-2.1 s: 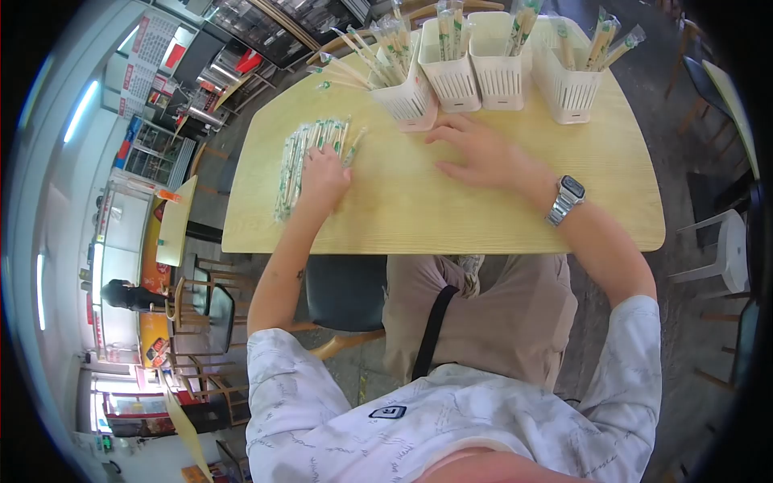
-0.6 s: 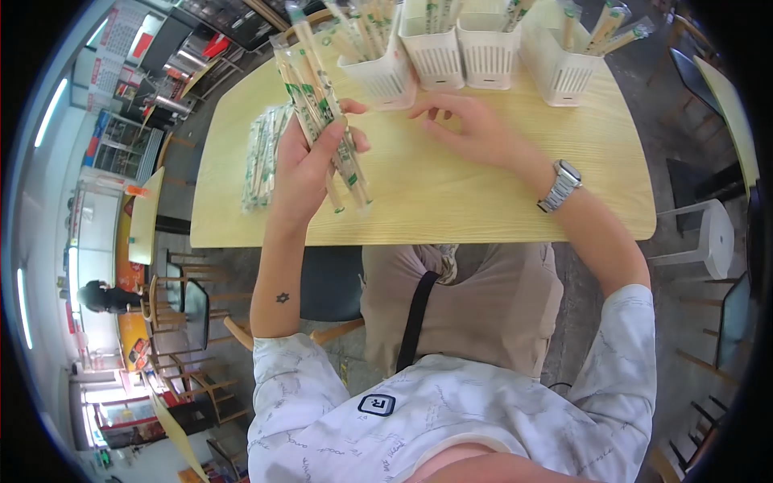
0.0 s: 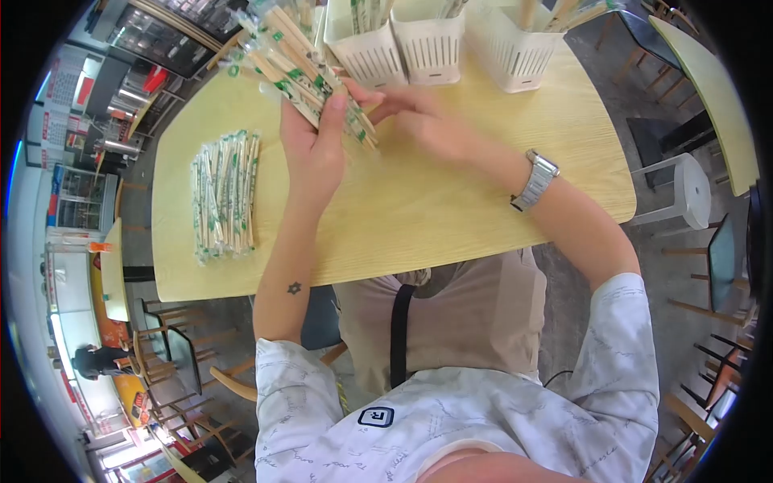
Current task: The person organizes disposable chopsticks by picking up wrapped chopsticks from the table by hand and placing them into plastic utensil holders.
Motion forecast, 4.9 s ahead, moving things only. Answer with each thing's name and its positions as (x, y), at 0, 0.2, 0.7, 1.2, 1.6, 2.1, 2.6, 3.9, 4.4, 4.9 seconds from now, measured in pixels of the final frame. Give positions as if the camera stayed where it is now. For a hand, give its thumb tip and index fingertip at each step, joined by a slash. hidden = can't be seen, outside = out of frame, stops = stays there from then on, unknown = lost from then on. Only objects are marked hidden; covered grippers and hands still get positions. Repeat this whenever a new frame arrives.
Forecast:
bundle of wrapped chopsticks: (309, 77) (300, 89) (306, 91) (313, 95) (303, 92) (320, 91) (322, 88) (345, 108) (403, 43) (378, 59)
left hand: (336, 90)/(337, 73) (323, 94)/(324, 77) (328, 95)/(324, 69) (338, 96)/(330, 68) (339, 100)/(339, 79) (352, 105)/(354, 77) (350, 107)/(361, 93) (366, 124)/(379, 115) (277, 117)/(265, 100) (286, 110)/(266, 88)
right hand: (400, 124)/(364, 107) (385, 129)/(357, 112) (374, 128)/(364, 117) (385, 137)/(362, 116) (368, 152)/(361, 129) (371, 153)/(372, 146) (365, 144)/(376, 141) (368, 178)/(360, 163) (372, 99)/(375, 117) (366, 113)/(366, 113)

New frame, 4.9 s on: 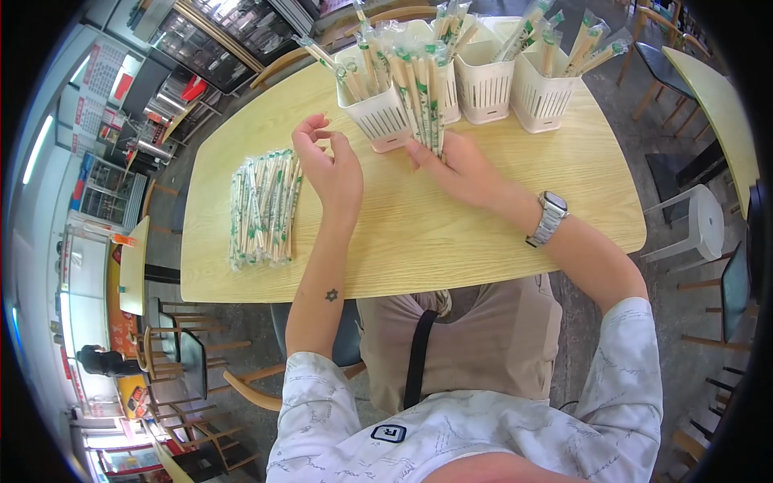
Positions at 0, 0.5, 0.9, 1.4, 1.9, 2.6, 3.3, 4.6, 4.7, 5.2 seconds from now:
bundle of wrapped chopsticks: (423, 99) (369, 156) (377, 153) (366, 156) (365, 167) (371, 183) (307, 38) (365, 62) (365, 62) hidden
left hand: (340, 135)/(321, 114) (417, 164)/(431, 162) (407, 147)/(427, 152) (406, 156)/(391, 96) (268, 32)/(298, 40) (413, 201)/(408, 169) outside/(308, 10) outside outside/(386, 5) (276, 155)/(255, 146)
right hand: (411, 146)/(409, 145) (401, 213)/(402, 209) (397, 205)/(392, 173) (398, 206)/(398, 200) (401, 204)/(403, 197) (397, 215)/(398, 204) (402, 218)/(388, 174) (412, 220)/(402, 203) stops

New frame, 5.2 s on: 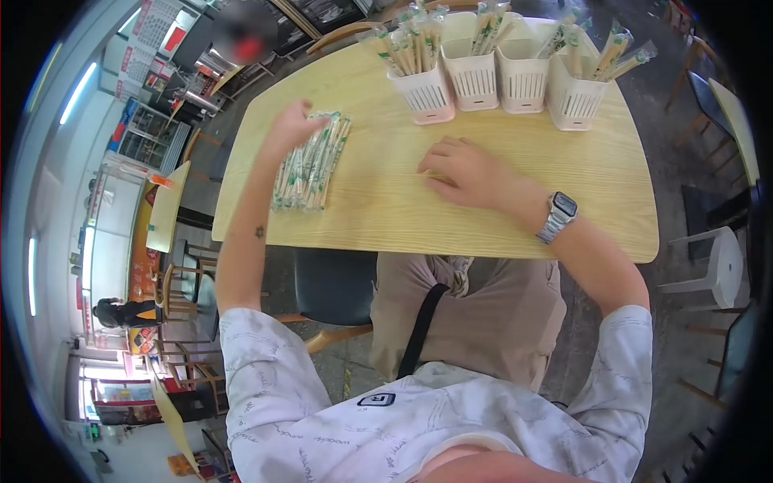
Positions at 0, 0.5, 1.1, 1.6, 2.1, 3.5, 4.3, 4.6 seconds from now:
bundle of wrapped chopsticks: hidden (304, 143) (352, 117) (407, 117) (389, 107) (413, 109) (392, 122) (397, 125)
left hand: (326, 114)/(307, 104) (315, 146)/(301, 142) (357, 115)/(363, 105) (413, 112)/(415, 111) (402, 107)/(417, 114) (433, 129)/(445, 129) (411, 118)/(424, 126) (416, 120)/(428, 132)
right hand: (435, 182)/(429, 172) (435, 178)/(432, 172) (436, 172)/(431, 151) (440, 186)/(447, 180) (428, 170)/(441, 159) (426, 173)/(427, 134) (424, 167)/(426, 157) (420, 169)/(428, 157)

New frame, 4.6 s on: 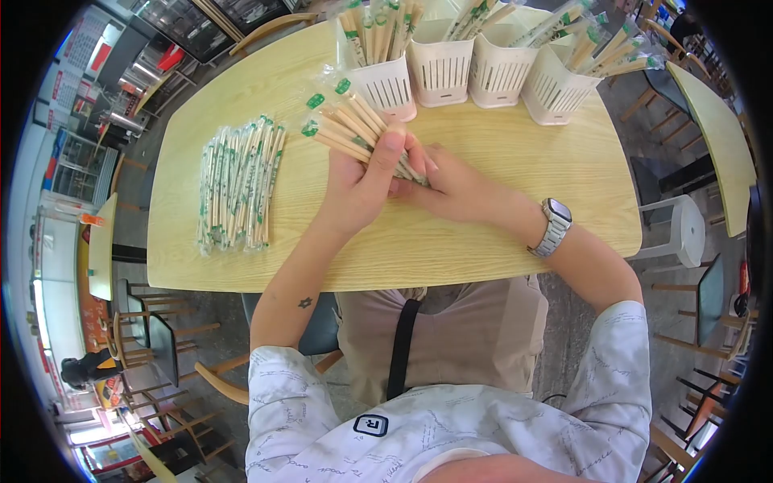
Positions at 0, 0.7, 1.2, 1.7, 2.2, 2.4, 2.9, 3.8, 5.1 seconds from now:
bundle of wrapped chopsticks: (362, 135) (361, 129) (362, 134) (355, 175) hidden hidden outside (471, 0) (471, 0)
left hand: (396, 128)/(407, 142) (382, 115)/(396, 132) (390, 129)/(400, 142) (417, 172)/(403, 174) unknown
right hand: (391, 190)/(397, 171) (398, 197)/(399, 164) (394, 201)/(396, 175) (400, 193)/(405, 174) (433, 149)/(449, 89) (423, 158)/(431, 109) (421, 168)/(425, 123) (409, 182)/(402, 153) (413, 176)/(404, 158)

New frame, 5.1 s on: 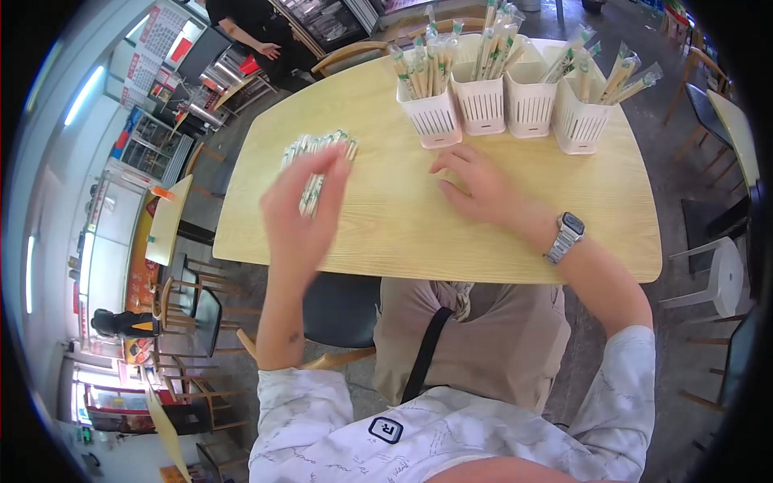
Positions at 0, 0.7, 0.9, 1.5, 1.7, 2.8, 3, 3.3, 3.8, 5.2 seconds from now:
bundle of wrapped chopsticks: hidden (308, 156) (285, 139) (421, 119) (418, 124) (421, 126) (425, 132) stops
left hand: (339, 177)/(337, 167) (313, 159)/(306, 159) (300, 137)/(307, 135) (445, 134)/(451, 121) (439, 134)/(446, 121) (445, 137)/(462, 137) (450, 143)/(466, 146) (454, 146)/(464, 139) stops
right hand: (447, 186)/(441, 172) (449, 186)/(446, 178) (446, 185)/(441, 170) (458, 173)/(444, 144) (456, 171)/(446, 158) (452, 184)/(441, 146) (445, 187)/(435, 148) (445, 184)/(436, 151) (447, 186)/(445, 172) (452, 180)/(440, 144)

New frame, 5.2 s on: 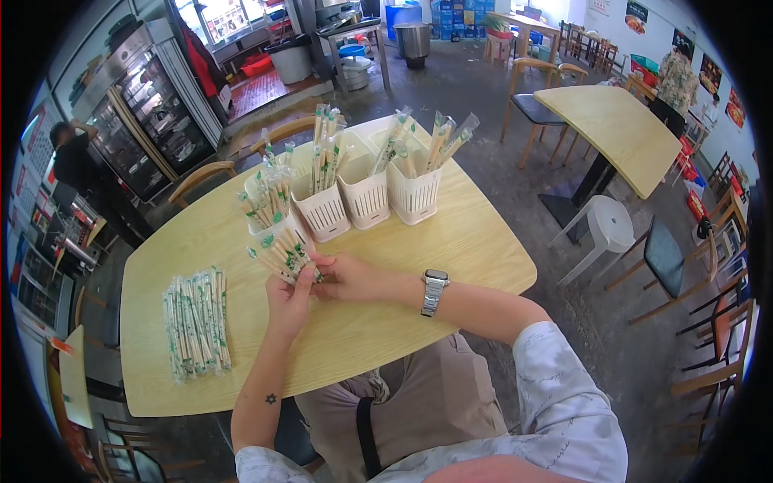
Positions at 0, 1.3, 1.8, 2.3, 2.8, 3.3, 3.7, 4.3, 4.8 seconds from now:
bundle of wrapped chopsticks: (286, 256) (285, 256) (288, 258) (284, 257) (282, 258) (270, 261) (270, 271) (275, 254) (281, 265)
left hand: (311, 267)/(320, 256) (307, 262)/(319, 259) (304, 262)/(317, 260) (301, 261)/(320, 260) (303, 261)/(318, 261) (293, 260)/(309, 258) (294, 265)/(308, 256) (295, 256)/(308, 249) (308, 265)/(318, 267)
right hand: (318, 291)/(297, 262) (312, 293)/(293, 262) (310, 293)/(292, 255) (314, 295)/(299, 265) (314, 295)/(295, 253) (315, 295)/(332, 277) (315, 290)/(326, 274) (313, 295)/(313, 281) (310, 294)/(307, 282)

